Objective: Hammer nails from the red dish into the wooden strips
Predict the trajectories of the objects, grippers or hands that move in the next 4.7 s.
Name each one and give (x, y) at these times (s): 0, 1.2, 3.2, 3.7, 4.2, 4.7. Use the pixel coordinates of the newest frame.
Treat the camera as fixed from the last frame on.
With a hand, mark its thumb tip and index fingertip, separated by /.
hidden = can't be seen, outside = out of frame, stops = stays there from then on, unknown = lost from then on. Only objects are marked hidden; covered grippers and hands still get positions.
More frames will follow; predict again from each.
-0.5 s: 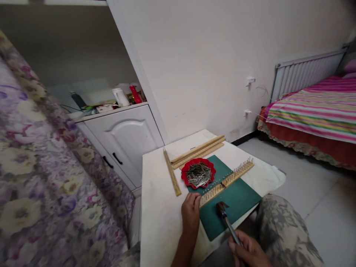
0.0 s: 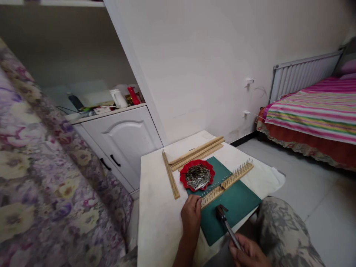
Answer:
claw hammer: (226, 223) (205, 205) (227, 221) (234, 216) stops
steel nail: hidden hidden (189, 183) (231, 243) (233, 238) (201, 202)
left hand: (199, 199)/(203, 200) (197, 202)/(201, 205) (190, 187)/(192, 188) (226, 247)/(230, 250) (231, 244)/(232, 246) (200, 203)/(204, 205)
right hand: (230, 245)/(232, 253) (208, 214)/(208, 224) (235, 238)/(236, 248) (235, 235)/(236, 236) stops

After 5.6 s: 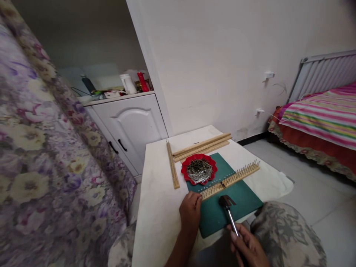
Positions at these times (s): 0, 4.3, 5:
steel nail: hidden (209, 215) (225, 229)
left hand: (200, 197)/(203, 200) (202, 214)/(205, 219) (223, 234)/(221, 238)

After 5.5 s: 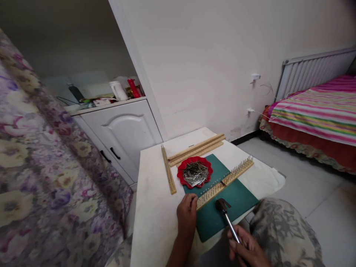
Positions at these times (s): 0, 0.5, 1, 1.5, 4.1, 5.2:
claw hammer: (226, 217) (226, 216) (212, 206) (204, 204) (222, 220) (230, 213)
steel nail: hidden hidden hidden hidden (193, 178) (225, 232)
left hand: (196, 197)/(199, 201) (197, 199)/(200, 200) (198, 200)/(201, 201) (197, 201)/(199, 205) (193, 183)/(195, 184) (219, 230)/(221, 235)
right hand: (229, 239)/(228, 238) (230, 239)/(229, 239) (217, 225)/(216, 225) (207, 222)/(208, 223) (230, 245)/(226, 242) (229, 234)/(231, 231)

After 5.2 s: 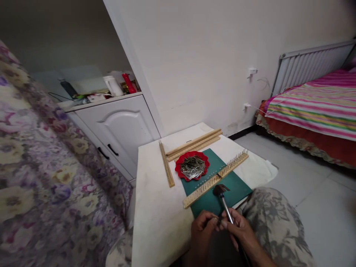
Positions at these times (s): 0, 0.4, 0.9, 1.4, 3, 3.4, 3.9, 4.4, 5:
claw hammer: (224, 202) (224, 203) (223, 203) (217, 201) hidden hidden hidden (217, 205) (220, 203)
steel nail: (219, 220) (198, 192) (199, 192) (198, 192) hidden hidden hidden hidden hidden
steel nail: hidden hidden hidden hidden hidden hidden hidden (190, 167) (212, 224)
left hand: (214, 218)/(216, 222) (197, 194)/(199, 196) (197, 192)/(201, 195) (197, 193)/(200, 197) (188, 186)/(191, 188) (192, 176)/(192, 177) (191, 175)/(192, 176) (189, 170)/(190, 171) (208, 226)/(211, 229)

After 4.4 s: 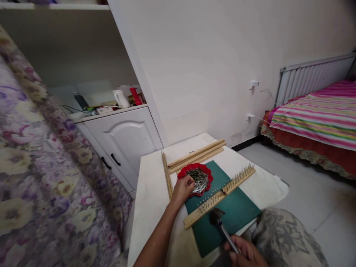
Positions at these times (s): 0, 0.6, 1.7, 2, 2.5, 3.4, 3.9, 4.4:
claw hammer: (222, 228) (226, 226) (223, 232) (226, 232) (226, 232) (214, 219) (206, 214) (203, 215)
steel nail: (194, 181) (218, 251) (191, 222) (196, 210) (196, 209) stops
left hand: (192, 184)/(193, 185) (213, 255)/(216, 258) (190, 225)/(192, 227) (194, 210)/(197, 213) (195, 210)/(198, 211) (195, 210)/(199, 212) (196, 212)/(199, 215) (196, 213)/(199, 215)
right hand: (230, 255)/(228, 253) (223, 250)/(227, 246) (219, 257)/(221, 254) (224, 259)/(226, 256) (224, 259)/(227, 258) (216, 241)/(215, 237) (208, 235)/(208, 229) (205, 234)/(205, 229)

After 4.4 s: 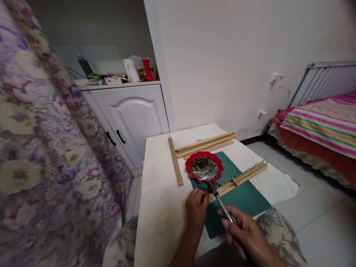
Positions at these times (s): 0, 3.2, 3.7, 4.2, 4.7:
claw hammer: (219, 200) (240, 213) (243, 213) (240, 214) (240, 214)
steel nail: hidden (235, 238) (237, 241) (216, 216) (208, 197)
left hand: (206, 197)/(209, 199) (225, 241)/(230, 243) (235, 242)/(234, 244) (217, 217)/(216, 223) (207, 198)/(209, 201)
right hand: (222, 218)/(219, 213) (240, 241)/(240, 236) (241, 235)/(240, 232) (239, 233)/(237, 233) (239, 234)/(237, 233)

